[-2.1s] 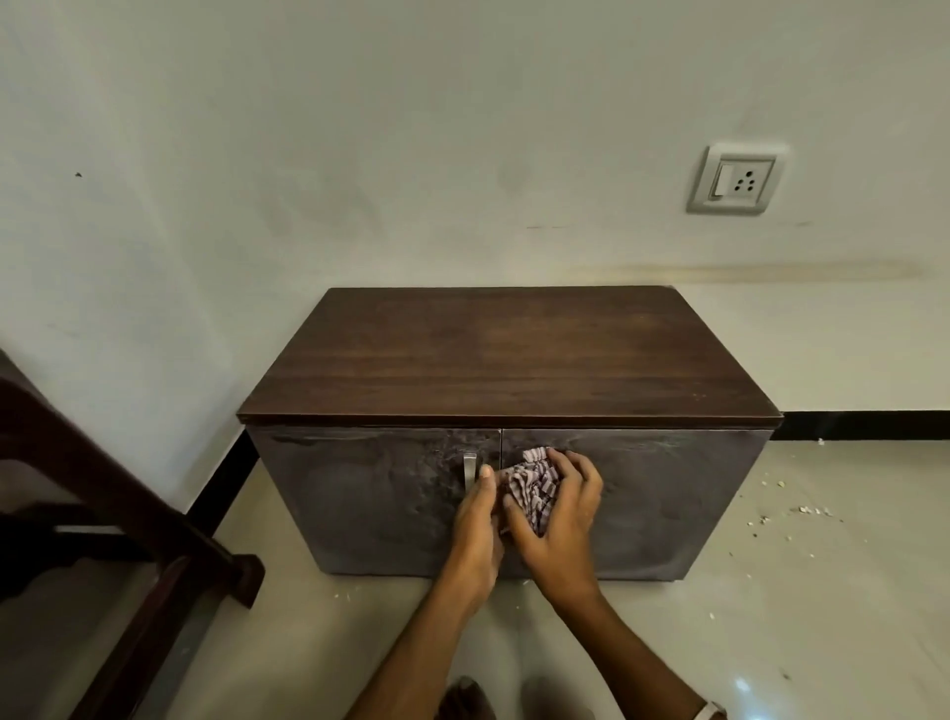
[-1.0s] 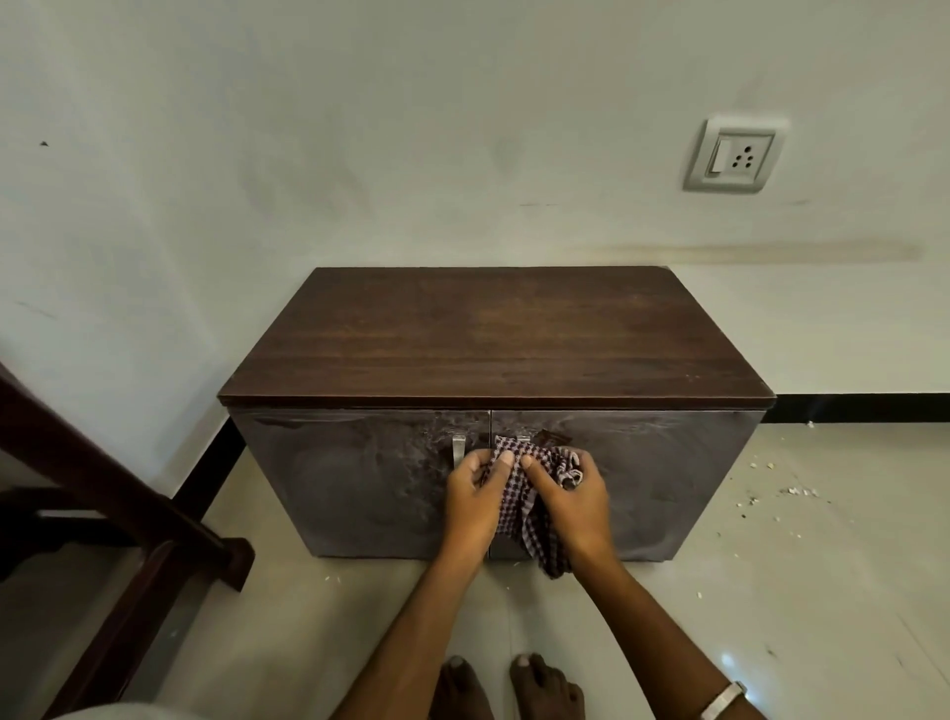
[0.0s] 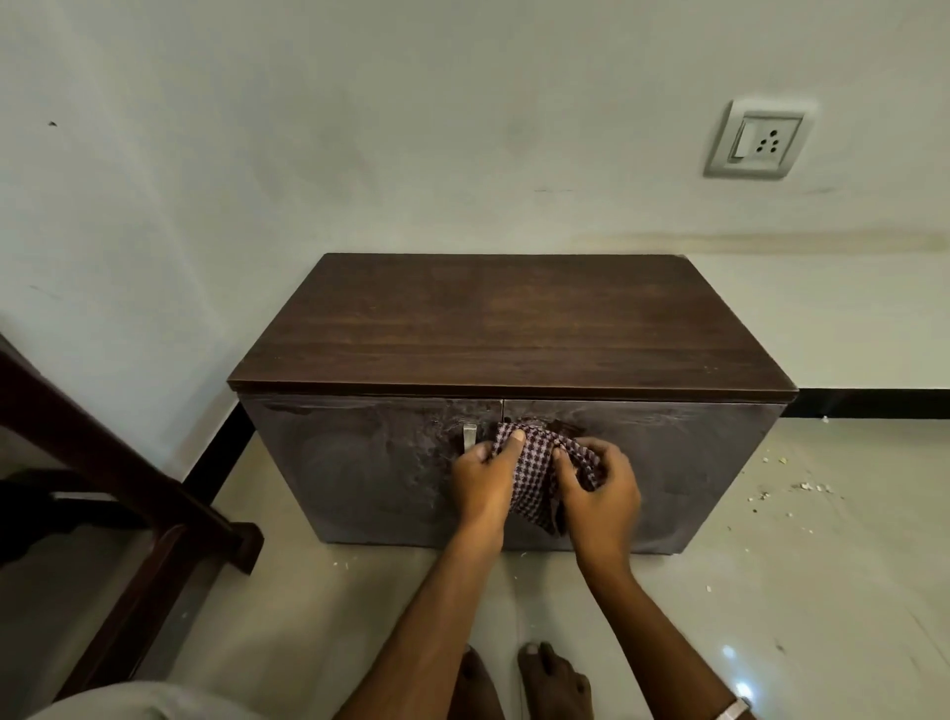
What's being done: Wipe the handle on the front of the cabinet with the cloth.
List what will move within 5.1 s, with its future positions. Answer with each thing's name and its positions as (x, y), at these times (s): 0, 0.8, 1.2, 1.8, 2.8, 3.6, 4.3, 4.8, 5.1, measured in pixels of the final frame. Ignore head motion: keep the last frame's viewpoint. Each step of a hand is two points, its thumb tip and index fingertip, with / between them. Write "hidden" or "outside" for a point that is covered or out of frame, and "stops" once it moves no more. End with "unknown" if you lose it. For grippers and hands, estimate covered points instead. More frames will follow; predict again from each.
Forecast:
maroon and white checkered cloth: (542, 472) (528, 465) (527, 466) (529, 470) (525, 493) (526, 501) (523, 506) (524, 502) (527, 489)
left hand: (520, 432)/(525, 453) (522, 425)/(522, 440) (518, 429)/(522, 444) (515, 435)/(520, 449) (514, 452)/(518, 467) (516, 461)/(518, 475) (517, 464)/(515, 481) (523, 462)/(522, 468) (523, 449)/(527, 456)
right hand: (560, 453)/(576, 437) (543, 423)/(546, 425) (544, 429)/(546, 430) (541, 436)/(543, 434) (539, 460)/(539, 455) (538, 469)/(536, 464) (539, 470)/(536, 469) (546, 471)/(547, 463) (548, 456)/(547, 447)

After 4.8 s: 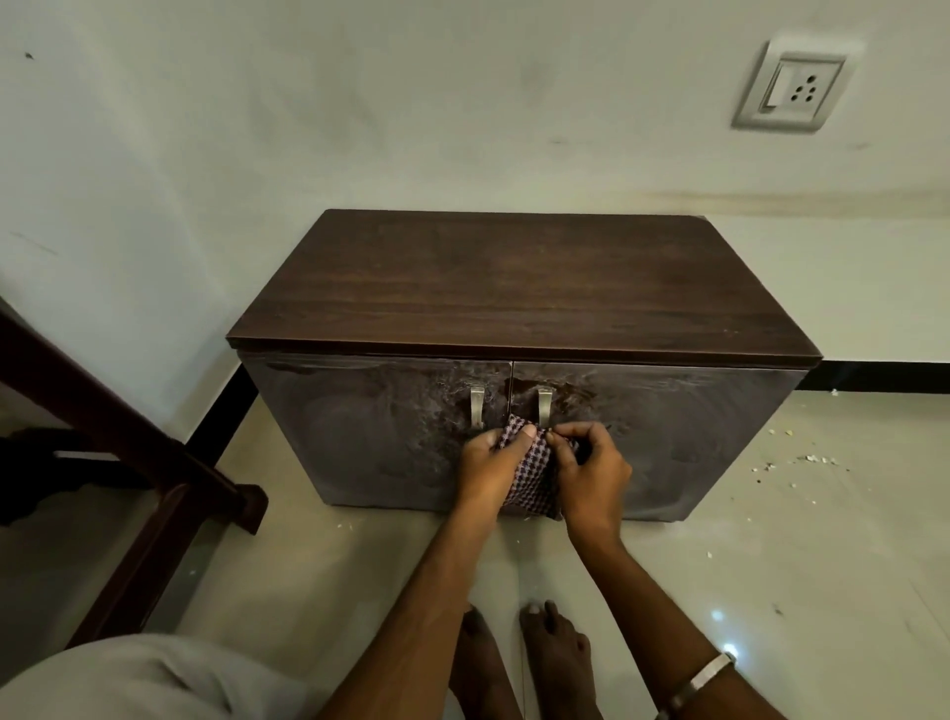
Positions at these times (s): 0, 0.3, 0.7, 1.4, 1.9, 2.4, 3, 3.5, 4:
maroon and white checkered cloth: (531, 468) (535, 454) (545, 434) (534, 449) (530, 468) (513, 480) (503, 487) (459, 439) (461, 434)
left hand: (531, 428)/(530, 433) (533, 414)/(536, 421) (540, 389)/(542, 401) (528, 408)/(527, 417) (524, 428)/(527, 440) (509, 434)/(511, 443) (485, 437)/(492, 445) (447, 389)/(451, 401) (450, 387)/(454, 401)
right hand: (554, 436)/(557, 428) (558, 421)/(558, 412) (559, 388)/(561, 381) (552, 416)/(556, 414) (550, 441)/(549, 436) (527, 443)/(540, 437) (517, 440)/(529, 441) (474, 387)/(481, 386) (476, 380)/(481, 384)

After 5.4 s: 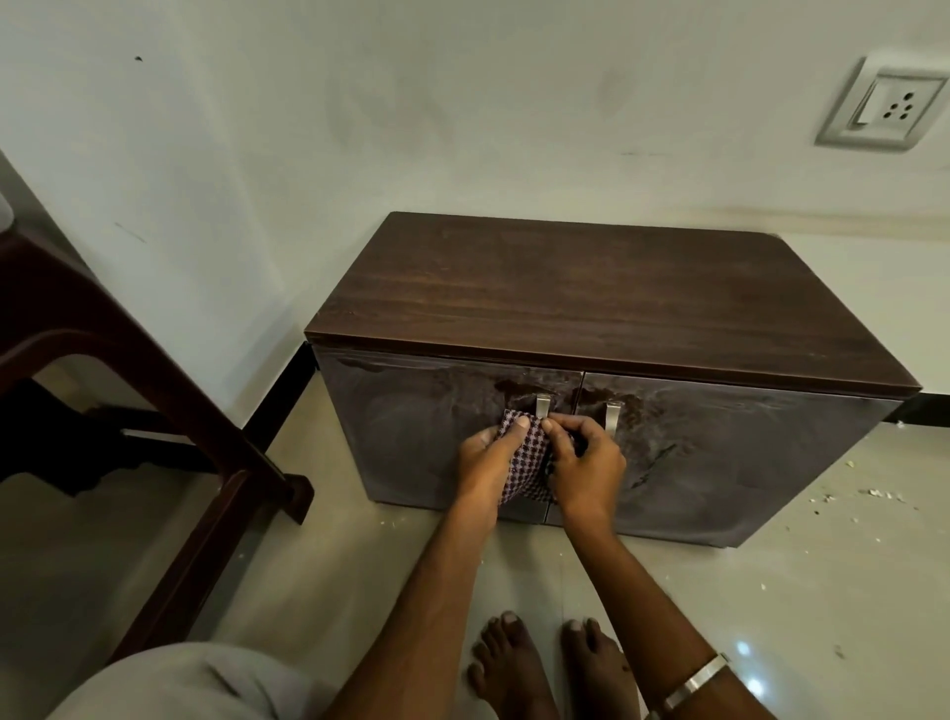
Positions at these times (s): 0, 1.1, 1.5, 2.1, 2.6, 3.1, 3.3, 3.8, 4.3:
left hand: (526, 421)/(531, 428) (519, 430)/(522, 443) (519, 432)/(521, 442) (520, 433)/(523, 446) (527, 406)/(530, 417) (524, 398)/(528, 411) (530, 396)/(531, 412) (527, 412)/(528, 421) (525, 424)/(523, 429)
right hand: (551, 421)/(549, 415) (546, 439)/(549, 429) (548, 442)/(555, 437) (554, 447)/(555, 432) (560, 406)/(575, 398) (548, 396)/(564, 391) (553, 394)/(575, 394) (555, 422)/(560, 419) (557, 448)/(551, 443)

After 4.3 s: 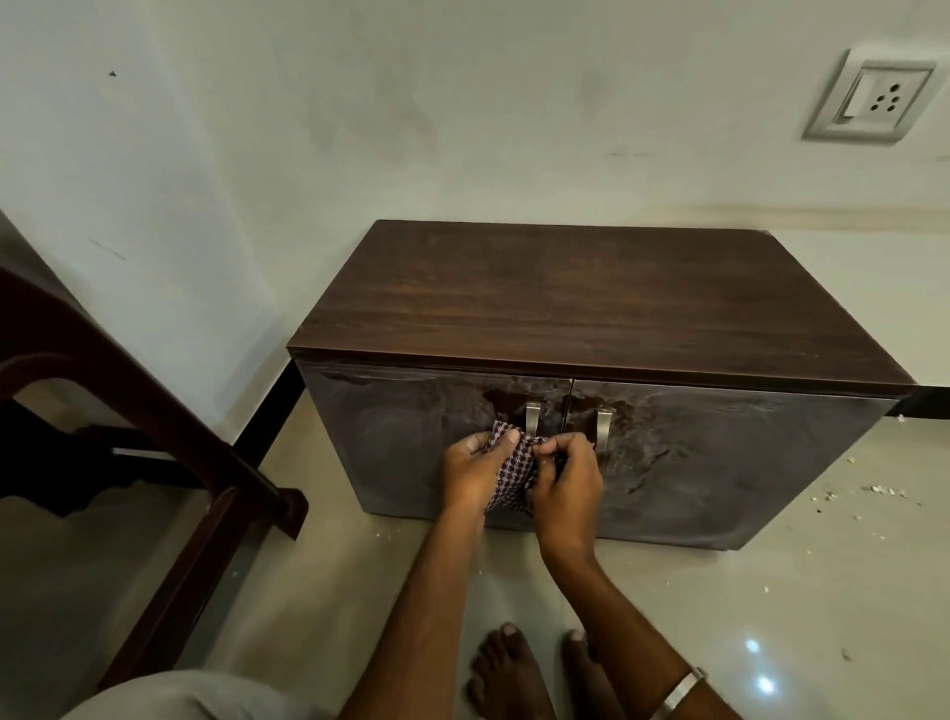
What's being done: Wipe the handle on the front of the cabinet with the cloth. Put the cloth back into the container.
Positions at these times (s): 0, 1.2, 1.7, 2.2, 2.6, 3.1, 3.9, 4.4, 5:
maroon and white checkered cloth: (515, 468) (506, 517) (469, 414) (369, 366) (187, 324) outside outside outside outside
left hand: (515, 433)/(514, 438) (529, 453)/(516, 457) (453, 424)/(445, 382) (240, 278)/(299, 273) (109, 314)/(122, 236) outside outside outside outside
right hand: (548, 457)/(542, 452) (502, 501)/(503, 482) (482, 380)/(472, 352) (419, 335)/(382, 313) (295, 266)/(209, 207) outside outside outside outside

